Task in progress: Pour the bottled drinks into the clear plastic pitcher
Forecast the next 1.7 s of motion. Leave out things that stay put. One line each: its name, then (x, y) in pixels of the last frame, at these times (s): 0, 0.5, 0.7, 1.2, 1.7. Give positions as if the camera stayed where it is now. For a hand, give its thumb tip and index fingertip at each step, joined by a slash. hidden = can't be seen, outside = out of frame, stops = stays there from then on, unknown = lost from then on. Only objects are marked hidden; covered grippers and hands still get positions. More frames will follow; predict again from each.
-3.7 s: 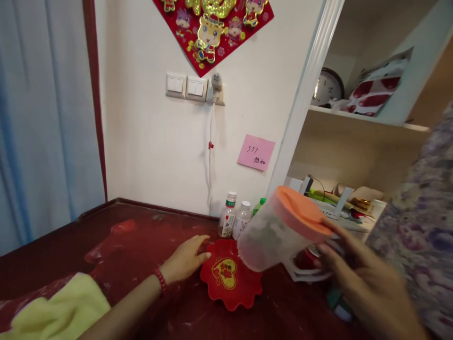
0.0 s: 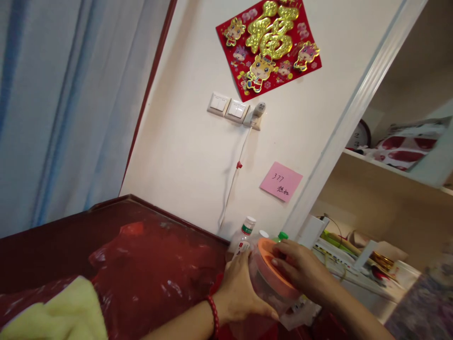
clear plastic pitcher: (260, 288) (266, 294) (267, 294) (266, 294) (270, 296)
orange pitcher lid: (277, 268) (284, 273) (285, 271) (282, 271) (287, 275)
right hand: (275, 258)/(278, 265) (276, 261)/(284, 271) (276, 257)/(283, 269) (280, 262)/(284, 269) (283, 266)/(286, 271)

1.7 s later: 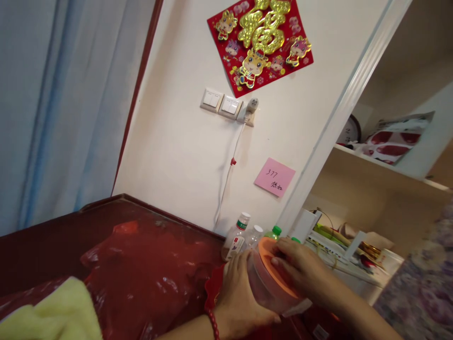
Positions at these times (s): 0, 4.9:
clear plastic pitcher: (262, 287) (247, 298)
orange pitcher lid: (278, 266) (261, 255)
right hand: (275, 258)/(277, 263) (260, 245)/(265, 252)

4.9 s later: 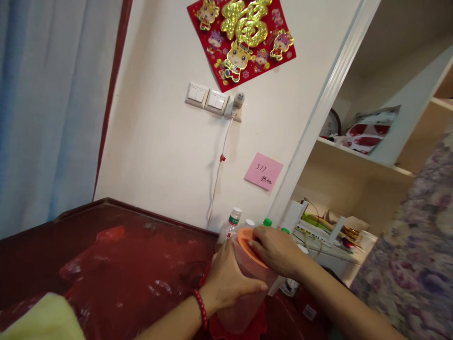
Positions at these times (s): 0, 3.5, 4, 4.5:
clear plastic pitcher: (242, 291) (246, 279) stops
clear water bottle with red and white label: (228, 232) (228, 232) (228, 232) (214, 235)
white bottle cap: (236, 212) (236, 212) (235, 212) (237, 202)

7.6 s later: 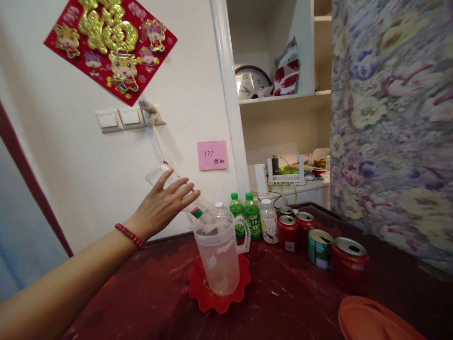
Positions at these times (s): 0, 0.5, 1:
clear water bottle with red and white label: (173, 192) (170, 206) (166, 309)
left hand: (176, 193)/(199, 190) (176, 213)/(176, 194) (168, 337)/(177, 279)

